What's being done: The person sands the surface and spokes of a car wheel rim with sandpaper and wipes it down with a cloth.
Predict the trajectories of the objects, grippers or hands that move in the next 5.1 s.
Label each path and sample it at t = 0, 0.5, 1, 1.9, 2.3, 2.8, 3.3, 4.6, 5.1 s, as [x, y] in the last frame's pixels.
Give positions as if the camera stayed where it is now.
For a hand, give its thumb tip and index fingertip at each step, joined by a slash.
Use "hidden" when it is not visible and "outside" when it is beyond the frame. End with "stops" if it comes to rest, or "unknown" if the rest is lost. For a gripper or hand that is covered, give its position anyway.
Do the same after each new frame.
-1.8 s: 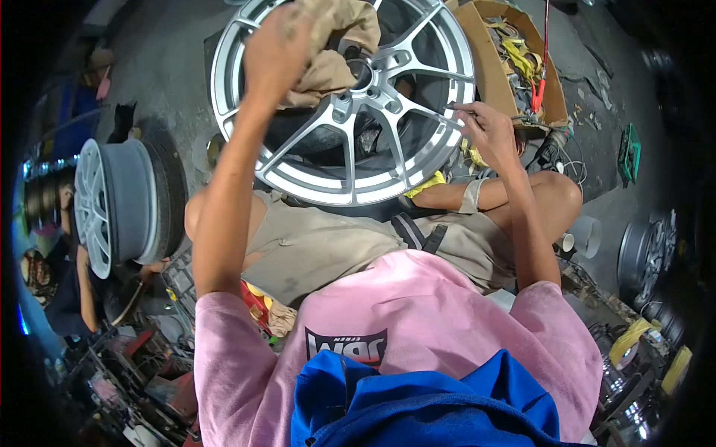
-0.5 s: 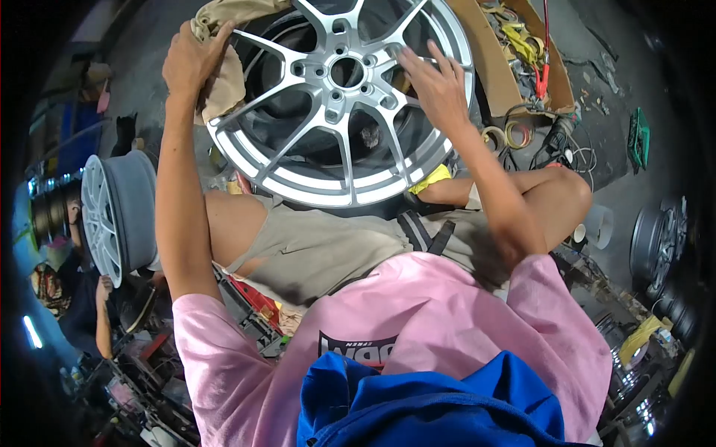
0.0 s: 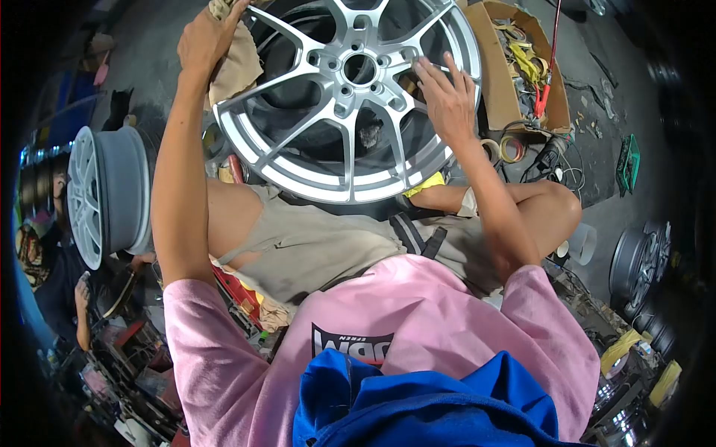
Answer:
beige wiping cloth: [235, 58] [234, 68] [229, 72] [247, 29] [242, 39] [240, 41] [237, 46] [347, 83] [397, 164]
small gray sandpaper piece: [415, 61] [388, 50] [387, 34] [425, 57] [424, 53] [423, 56] [433, 61] [485, 86] [474, 82]
left hand: [246, 1]/[223, 12] [252, 2]/[226, 16] [257, 7]/[237, 22] [257, 11]/[217, 29] [258, 16]/[218, 31] [256, 11]/[217, 29] [257, 11]/[217, 30] [406, 97]/[413, 71] [424, 224]/[430, 211]
right hand: [424, 85]/[417, 65] [414, 70]/[392, 53] [410, 51]/[392, 34] [423, 54]/[436, 60] [421, 50]/[434, 58] [422, 54]/[433, 62] [430, 62]/[445, 69] [482, 89]/[480, 85] [471, 81]/[471, 78]

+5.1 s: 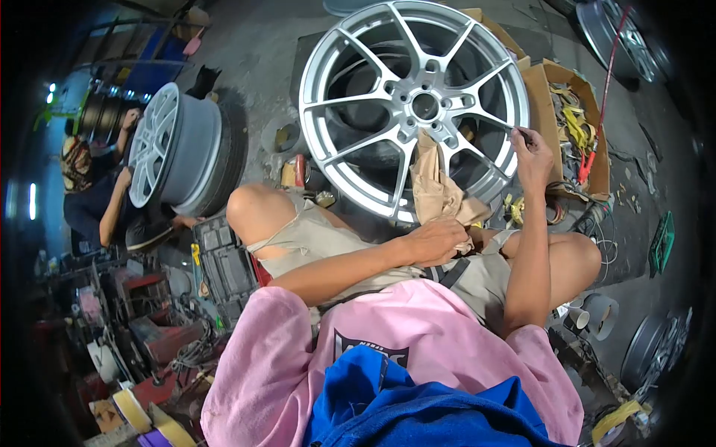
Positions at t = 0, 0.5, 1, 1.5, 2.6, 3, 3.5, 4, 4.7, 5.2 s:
beige wiping cloth: [440, 192] [406, 221] [423, 198] [394, 157] [420, 99] [428, 108] [429, 124] stops
small gray sandpaper piece: [518, 133] [505, 133] [503, 151] [494, 160] [503, 126] [506, 130] [512, 95] [487, 41] [486, 42] [477, 31]
left hand: [453, 253]/[460, 242] [431, 263]/[410, 260] [463, 247]/[435, 233] [407, 174]/[397, 148] [404, 107]/[400, 76] [410, 125]/[413, 95] [346, 24]/[334, 15] [359, 32]/[332, 31] [347, 26]/[332, 50] [345, 24]/[330, 51]
right hand: [514, 131]/[516, 129] [502, 131]/[503, 130] [498, 149]/[500, 149] [493, 158]/[493, 162] [500, 125]/[501, 127] [503, 128]/[505, 130] [508, 95]/[513, 96] [483, 45]/[491, 42] [480, 40]/[492, 42] [471, 34]/[483, 34]

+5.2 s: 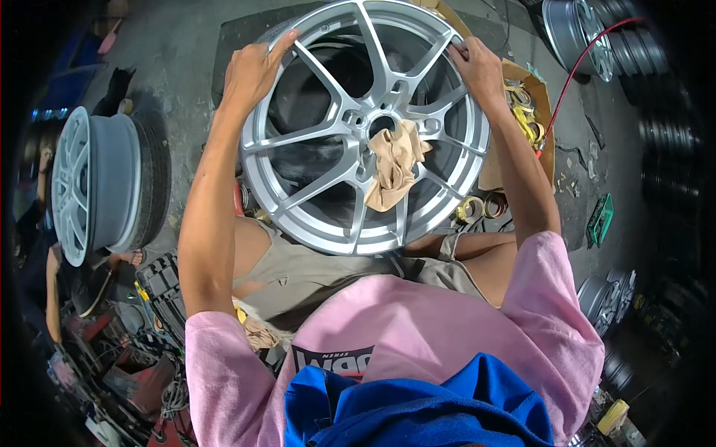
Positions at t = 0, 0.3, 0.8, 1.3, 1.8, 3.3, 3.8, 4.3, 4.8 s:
small gray sandpaper piece: [456, 46] [457, 46] [468, 61] [459, 52] [458, 49] [451, 47] [453, 47] [445, 44] [456, 49]
left hand: [299, 34]/[272, 64] [298, 34]/[270, 66] [296, 35]/[270, 65] [299, 36]/[273, 65] [292, 36]/[272, 54] [288, 44]/[277, 64] stops
right hand: [449, 48]/[463, 49] [452, 48]/[467, 54] [461, 61]/[475, 66] [454, 53]/[469, 57] [451, 49]/[464, 50] [449, 53]/[458, 49] [453, 55]/[464, 53] [443, 50]/[455, 46] [449, 52]/[468, 53]

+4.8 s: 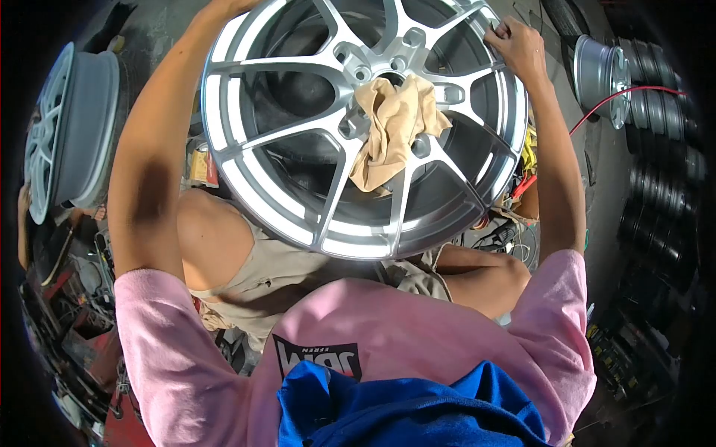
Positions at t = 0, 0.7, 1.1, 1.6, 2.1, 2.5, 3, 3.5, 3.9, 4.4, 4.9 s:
beige wiping cloth: [395, 126] [395, 126] [395, 126] [395, 126] [387, 124] [367, 128] [385, 138] [429, 195] outside [324, 34] [354, 144]
small gray sandpaper piece: [493, 27] [503, 32] [541, 119] [507, 155] [381, 35] [380, 33] [384, 34] [378, 33] [417, 18] outside outside
left hand: outside outside outside outside [366, 169]/[381, 154] [345, 161]/[377, 128] [352, 148]/[379, 139] [399, 234]/[428, 207] outside [307, 13]/[389, 7] [374, 116]/[359, 87]
right hand: [485, 28]/[505, 35] [492, 33]/[513, 39] [536, 123]/[542, 123] [505, 158]/[502, 150] [390, 67]/[386, 37] [385, 41]/[374, 55] [401, 64]/[394, 40] [390, 46]/[383, 27] [430, 34]/[420, 30] outside outside

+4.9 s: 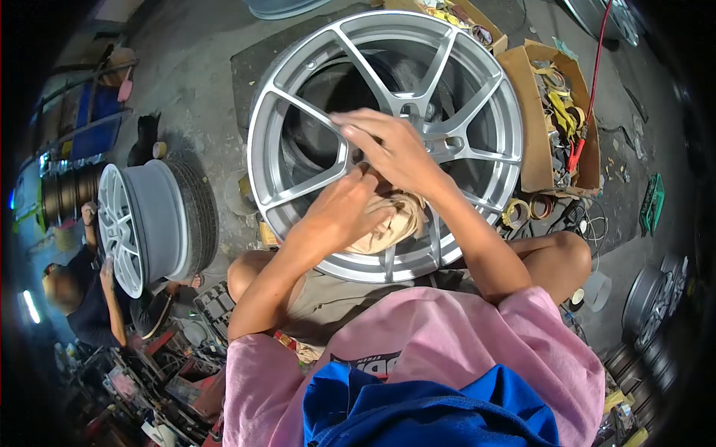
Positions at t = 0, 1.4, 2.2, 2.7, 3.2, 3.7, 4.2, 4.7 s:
silver alloy wheel rim: [392, 145] [386, 158] [382, 163] [387, 159] [385, 163] [383, 166] [379, 167] [378, 169]
beige wiping cloth: [387, 221] [375, 212] stops
small gray sandpaper piece: [336, 118] [360, 138] [345, 62] [362, 84] [323, 44] [358, 71] [364, 141] [382, 100]
left hand: [388, 211]/[374, 185] [319, 121]/[311, 110] [293, 101]/[284, 91] [273, 104]/[269, 108] [269, 98]/[270, 113] stops
right hand: [349, 131]/[340, 118] [368, 149]/[368, 139] [378, 77]/[356, 69] [387, 86]/[369, 80] [359, 51]/[322, 45] [399, 86]/[364, 78] [376, 149]/[370, 140] [407, 106]/[378, 95]

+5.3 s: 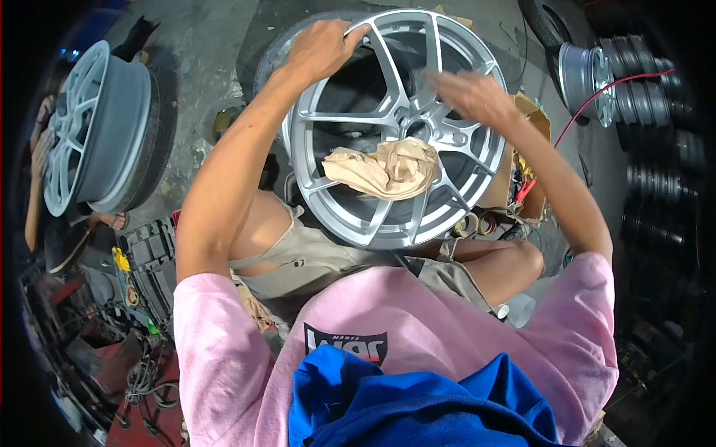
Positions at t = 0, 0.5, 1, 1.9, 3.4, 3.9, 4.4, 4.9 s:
beige wiping cloth: [385, 169] [385, 169] [380, 176] [382, 89] [424, 159] [412, 169] stops
small gray sandpaper piece: [426, 78] [417, 122] [384, 44] hidden [398, 144] [418, 121] [396, 118] [403, 137]
left hand: [370, 35]/[343, 43] [415, 137]/[406, 120] [382, 55]/[361, 51] [347, 29]/[323, 30] [385, 156]/[376, 143] [389, 108]/[373, 106] [253, 20]/[251, 27] [222, 126]/[226, 118]
right hand: [448, 95]/[429, 79] [428, 130]/[424, 126] [398, 181]/[417, 154] [374, 26]/[398, 24] [401, 167]/[417, 143] [407, 131]/[412, 119] [391, 125]/[397, 124] [396, 139]/[398, 142]

